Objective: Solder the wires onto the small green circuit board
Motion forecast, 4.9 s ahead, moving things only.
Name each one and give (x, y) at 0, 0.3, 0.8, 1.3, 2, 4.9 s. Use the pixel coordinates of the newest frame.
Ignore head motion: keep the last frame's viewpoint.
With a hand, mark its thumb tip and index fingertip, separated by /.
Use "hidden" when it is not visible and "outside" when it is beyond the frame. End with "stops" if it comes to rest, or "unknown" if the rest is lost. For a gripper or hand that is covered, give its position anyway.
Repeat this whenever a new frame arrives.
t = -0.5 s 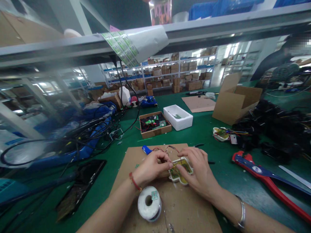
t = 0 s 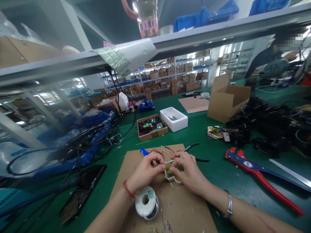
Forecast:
blue-handled soldering iron: (71, 183) (71, 183) (71, 183) (71, 183) (56, 189) outside
white-framed circuit module with wires: (174, 170) (171, 170) (168, 174) stops
left hand: (167, 166)/(164, 168) (164, 176)/(163, 180) (142, 188)/(143, 192) (150, 201)/(152, 197) (64, 184)/(66, 183) outside
right hand: (171, 169)/(172, 170) (168, 177)/(167, 177) (162, 188)/(161, 192) (158, 192)/(156, 196) (159, 193)/(159, 197) (158, 192)/(160, 196)

